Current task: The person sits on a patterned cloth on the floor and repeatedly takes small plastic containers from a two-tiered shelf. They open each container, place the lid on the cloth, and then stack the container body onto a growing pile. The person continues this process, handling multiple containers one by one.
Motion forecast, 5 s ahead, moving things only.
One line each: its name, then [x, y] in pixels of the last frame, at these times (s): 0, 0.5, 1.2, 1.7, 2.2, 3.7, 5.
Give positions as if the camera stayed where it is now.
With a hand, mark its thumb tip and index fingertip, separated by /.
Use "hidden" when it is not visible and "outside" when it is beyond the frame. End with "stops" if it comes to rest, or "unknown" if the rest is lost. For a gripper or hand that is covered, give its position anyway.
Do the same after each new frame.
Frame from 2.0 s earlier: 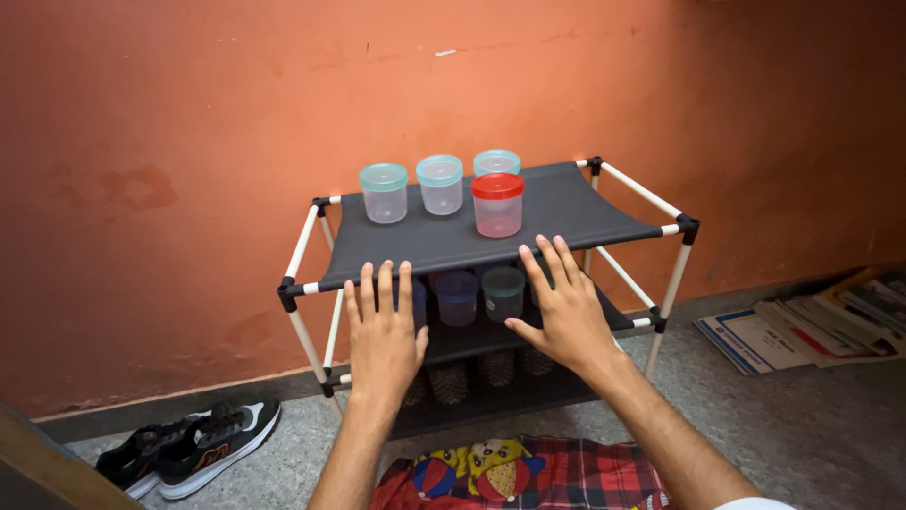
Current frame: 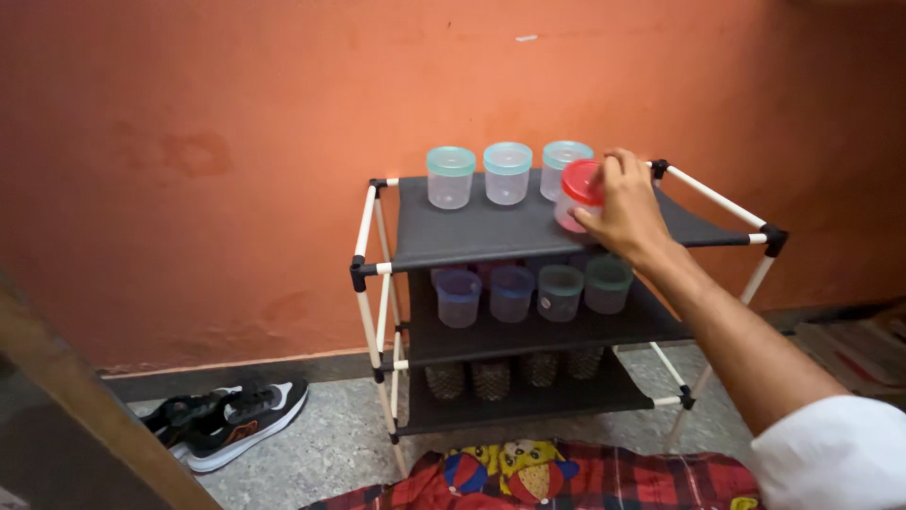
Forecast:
clear plastic container: [572, 211] outside outside outside outside outside outside
red plastic lid: [583, 180] outside outside outside outside outside outside
right hand: [572, 211]/[596, 174] [612, 457]/[630, 406] outside outside outside outside outside

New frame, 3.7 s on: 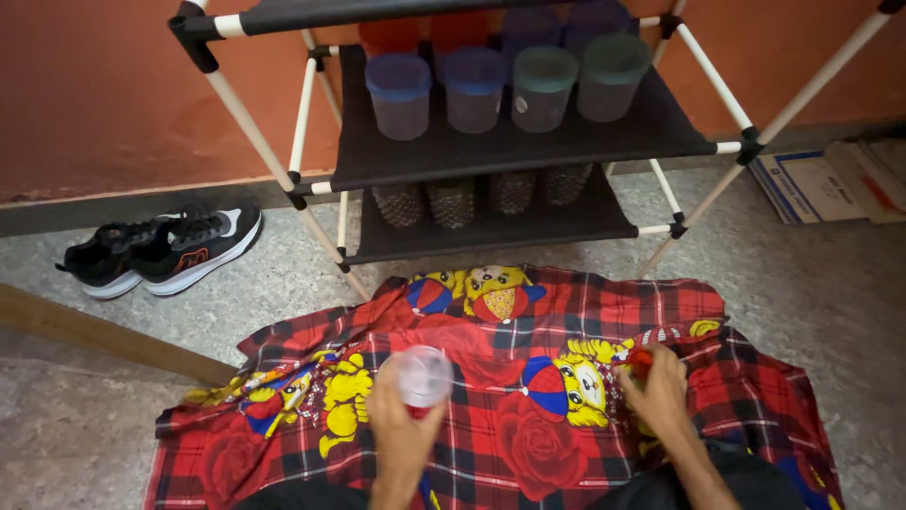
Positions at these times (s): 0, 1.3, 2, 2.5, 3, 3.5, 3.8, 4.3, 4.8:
clear plastic container: [422, 378] [371, 368] stops
clear plastic container: outside outside outside outside [524, 245] [500, 444] stops
teal green plastic lid: outside outside outside outside [477, 240] [534, 447] [515, 446] stops
left hand: [443, 398]/[397, 359] [397, 376]/[330, 367] [453, 137]/[435, 119] outside [460, 261]/[453, 238] [522, 468]/[540, 454] [496, 475]/[501, 419] [489, 449]/[499, 412] [485, 458]/[499, 417]
right hand: [617, 371]/[645, 347] [609, 371]/[628, 352] [609, 363]/[620, 359] [606, 364]/[616, 357] [603, 362]/[604, 356] [523, 475]/[525, 414] [521, 471]/[516, 422] [516, 468]/[518, 415] [521, 452]/[519, 411]

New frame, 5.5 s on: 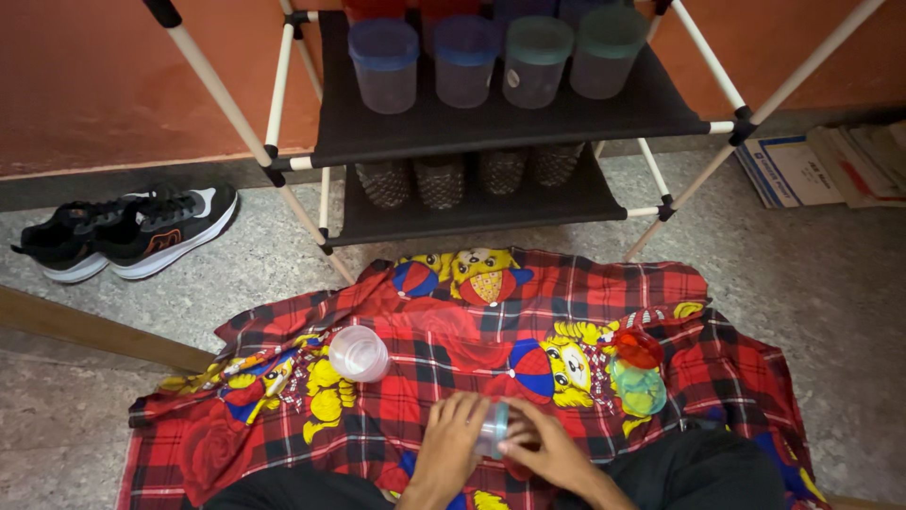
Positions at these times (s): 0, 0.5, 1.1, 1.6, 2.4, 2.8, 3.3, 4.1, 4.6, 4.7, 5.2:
clear plastic container: [487, 429] [484, 428] [402, 361] [357, 351] [360, 350] stops
teal green plastic lid: [501, 429] [498, 427] [634, 350] [689, 345] [645, 350] [655, 343] [669, 342] [679, 337] [680, 340] [676, 339] [643, 341]
clear plastic container: outside outside outside outside outside outside outside outside [712, 62] [605, 283] [507, 413]
light blue plastic lid: outside outside outside outside outside outside outside outside [603, 49] [550, 289] [511, 409]
light blue plastic lid: outside outside outside outside outside outside outside outside [460, 149] [456, 206] [443, 397]
left hand: [472, 454]/[484, 400] [478, 461]/[482, 398] [432, 379]/[371, 341] [384, 362]/[327, 322] [384, 362]/[325, 323] [428, 239]/[382, 196] outside outside [609, 173]/outside [537, 343]/[485, 248] [515, 452]/[486, 397]
right hand: [501, 448]/[499, 399] [499, 454]/[500, 395] [620, 377]/[652, 328] [676, 353]/[721, 342] [639, 359]/[677, 337] [650, 347]/[676, 330] [655, 338]/[682, 321] [650, 337]/[685, 315] [659, 335]/[693, 314] [658, 338]/[689, 319] [512, 457]/[518, 382]

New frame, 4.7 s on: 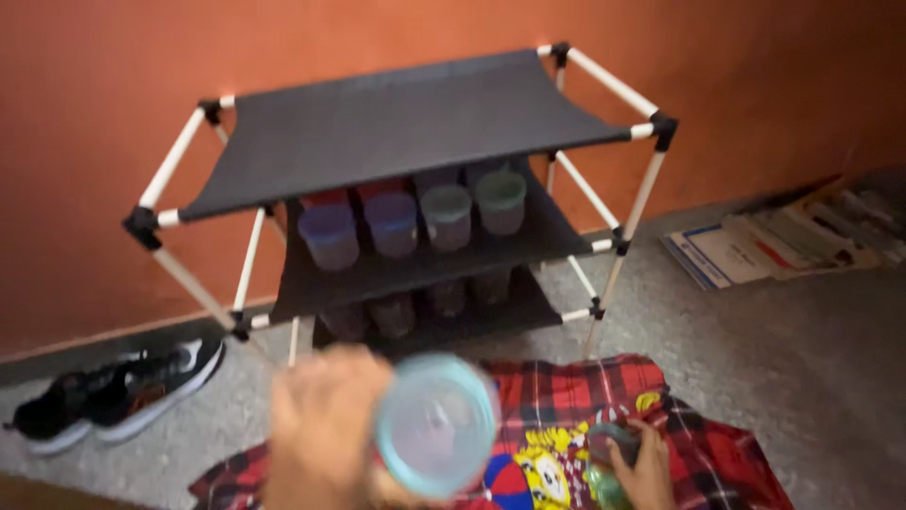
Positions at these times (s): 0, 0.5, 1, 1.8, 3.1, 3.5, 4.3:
teal green plastic lid: [612, 442] [575, 453] stops
clear plastic container: [481, 411] outside outside outside outside outside outside
light blue plastic lid: [433, 425] outside outside outside outside outside outside
light blue plastic lid: [373, 334] outside outside hidden hidden outside outside
left hand: [421, 479]/[366, 399] outside outside outside outside outside outside
right hand: [608, 440]/[631, 416] outside outside/[495, 491] outside outside outside outside

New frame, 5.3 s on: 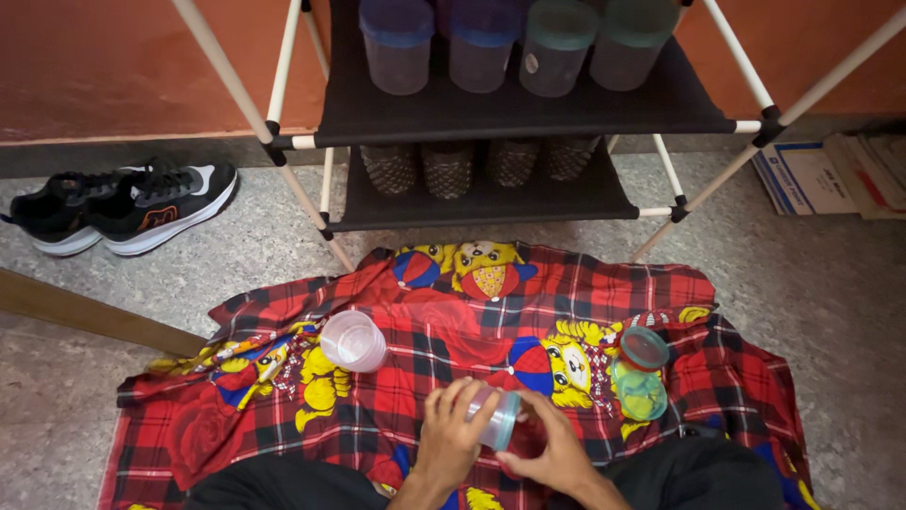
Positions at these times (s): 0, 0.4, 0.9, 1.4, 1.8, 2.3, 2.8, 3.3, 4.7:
clear plastic container: [487, 415] [468, 390] [351, 333] stops
light blue plastic lid: [507, 421] [540, 391] [559, 370] [585, 359] [675, 345] [660, 352] [645, 346] [626, 312] [626, 312]
clear plastic container: hidden hidden [444, 444] [444, 444] [444, 444] [444, 444] [447, 442] [475, 430] [483, 427]
light blue plastic lid: [450, 445] [450, 445] [450, 445] [450, 445] [450, 445] [450, 445] [451, 440] [484, 429] [499, 425]
left hand: [477, 424]/[496, 392] [485, 407]/[448, 359] [389, 341]/[320, 313] [379, 343]/[305, 320] [347, 340]/[332, 325] [344, 356]/[272, 359] [452, 480]/[440, 385] [486, 466]/[474, 382] [511, 464]/[498, 413]
right hand: [503, 455]/[515, 395] [529, 419]/[560, 363] [539, 394]/[582, 345] [562, 380]/[607, 340] [650, 357]/[704, 333] [645, 361]/[688, 350] [626, 358]/[666, 347] [504, 439]/[513, 392] [484, 440]/[488, 397]

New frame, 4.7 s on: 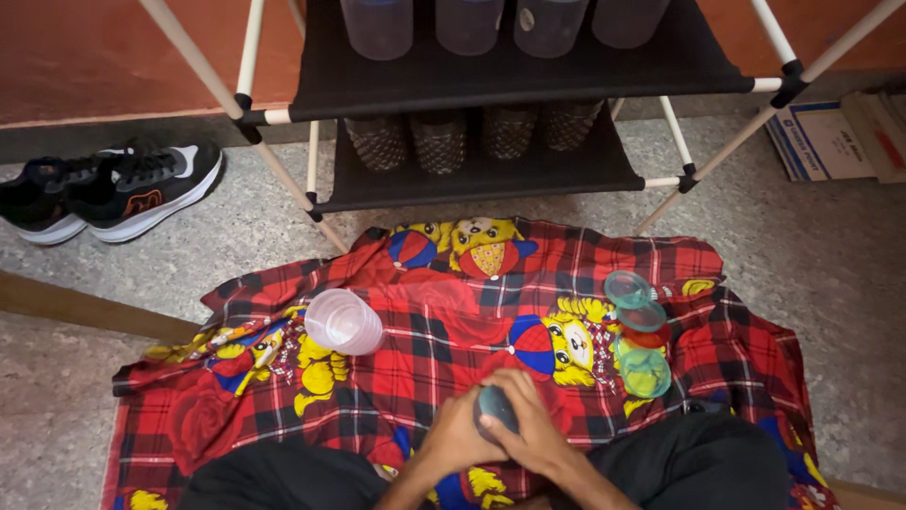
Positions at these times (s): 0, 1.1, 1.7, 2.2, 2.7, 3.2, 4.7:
clear plastic container: [481, 412] [475, 398] [474, 396] [477, 395] [477, 380] [325, 324] [323, 310]
light blue plastic lid: [497, 411] [492, 396] [491, 394] [492, 393] [525, 370] [698, 334] [643, 319]
left hand: [511, 447]/[497, 396] [479, 416]/[476, 364] [473, 412]/[474, 361] [472, 410]/[474, 360] [497, 405]/[467, 349] [372, 325]/[291, 290] [327, 316]/[305, 296]
right hand: [482, 425]/[486, 381] [496, 437]/[487, 364] [493, 430]/[495, 366] [493, 413]/[502, 379] [525, 402]/[536, 335] [671, 347]/[721, 319] [638, 339]/[683, 315]

